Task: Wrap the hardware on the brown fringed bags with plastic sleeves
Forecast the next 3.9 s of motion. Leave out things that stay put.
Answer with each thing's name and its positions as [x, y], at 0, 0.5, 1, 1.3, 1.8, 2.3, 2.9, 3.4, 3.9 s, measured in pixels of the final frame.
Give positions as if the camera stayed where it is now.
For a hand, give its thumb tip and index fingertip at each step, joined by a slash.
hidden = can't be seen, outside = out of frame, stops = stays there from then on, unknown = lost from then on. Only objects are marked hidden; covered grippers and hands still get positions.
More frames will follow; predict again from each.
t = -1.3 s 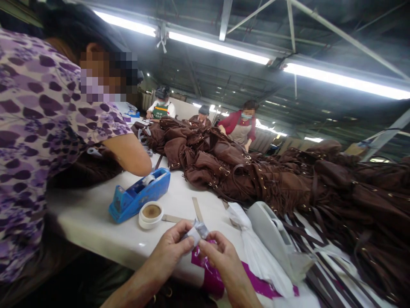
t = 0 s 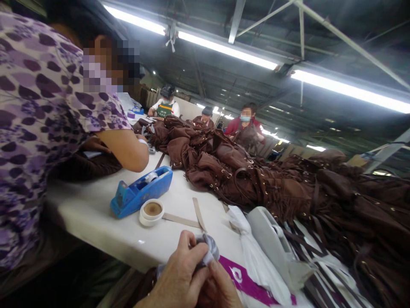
brown fringed bag: [146, 289] [146, 289] [146, 289] [146, 289] [146, 289] outside outside outside outside
plastic-sleeved strap bundle: [206, 251] [206, 262] [212, 254] [209, 248] [211, 250] [175, 247] outside outside outside
left hand: [202, 269]/[210, 262] [203, 248]/[203, 253] [203, 251]/[204, 263] [205, 273]/[212, 258] [203, 280]/[218, 273] [156, 288]/[161, 268] outside/[124, 304] outside/[135, 287] outside
right hand: [210, 259]/[199, 254] [216, 259]/[204, 261] [210, 257]/[207, 257] [214, 254]/[208, 268] [219, 245]/[207, 251] [181, 263]/[171, 261] outside unknown

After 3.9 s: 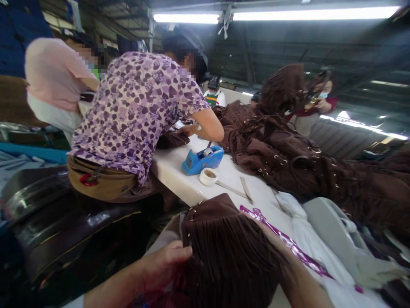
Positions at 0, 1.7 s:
brown fringed bag: [227, 255] [227, 275]
left hand: [197, 248]/[212, 257] [225, 291]/[239, 263]

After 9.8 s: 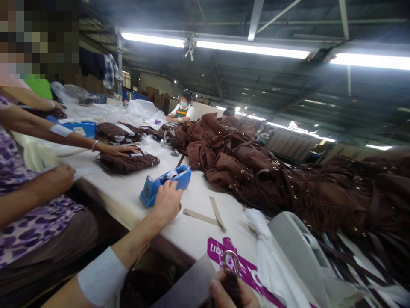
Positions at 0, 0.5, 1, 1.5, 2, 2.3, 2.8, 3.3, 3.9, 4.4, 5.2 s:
brown strap with gold ring: hidden hidden hidden [227, 304] outside outside outside outside outside outside outside
translucent plastic sleeve: hidden [194, 289] [185, 294] outside outside outside outside outside outside outside outside
left hand: [179, 198]/[183, 198] [206, 268]/[201, 271] [201, 280]/[195, 277] outside outside outside outside outside outside outside outside

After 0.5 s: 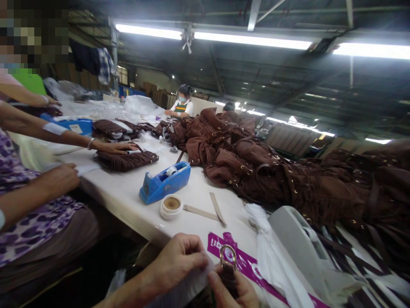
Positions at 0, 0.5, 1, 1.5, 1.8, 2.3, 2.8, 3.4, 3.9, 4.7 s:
brown strap with gold ring: hidden hidden [228, 298] outside outside outside outside outside outside outside
translucent plastic sleeve: [195, 284] [187, 289] outside outside outside outside outside outside outside outside
left hand: [207, 263]/[202, 266] [202, 275]/[196, 272] [205, 303]/outside outside outside outside outside outside outside outside

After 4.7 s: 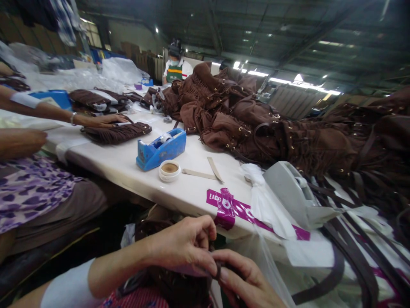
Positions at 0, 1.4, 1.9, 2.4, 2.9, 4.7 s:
brown strap with gold ring: [218, 270] [221, 281] [212, 256] [217, 252] [222, 247] hidden
translucent plastic sleeve: [195, 270] [199, 267] [197, 245] [203, 254] [187, 229] [171, 244]
left hand: [215, 273]/[212, 242] [204, 264]/[200, 263] [197, 250]/[197, 253] [197, 266]/[209, 271] [223, 247]/[241, 220] [168, 253]/[168, 250]
right hand: [218, 269]/[205, 264] [208, 262]/[216, 264] [218, 256]/[212, 259] unknown

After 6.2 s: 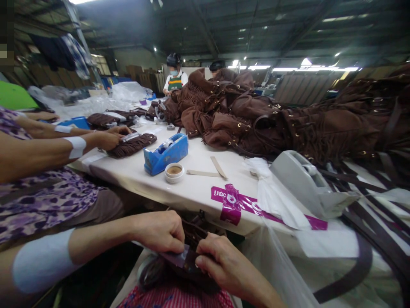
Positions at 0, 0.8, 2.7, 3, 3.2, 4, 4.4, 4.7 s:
brown strap with gold ring: [194, 264] [197, 260] hidden hidden hidden [267, 229] [255, 218] [238, 194]
translucent plastic sleeve: [177, 256] [178, 256] [181, 209] [195, 212] [203, 214] [265, 229] [254, 218] [236, 194]
left hand: [175, 250]/[166, 251] [183, 253]/[175, 259] [206, 234]/[226, 231] [210, 215]/[224, 193] [202, 206]/[212, 196] [256, 249]/[260, 253] [229, 244]/[229, 252] [220, 214]/[224, 197]
right hand: [202, 264]/[202, 272] [198, 287]/[194, 259] unknown

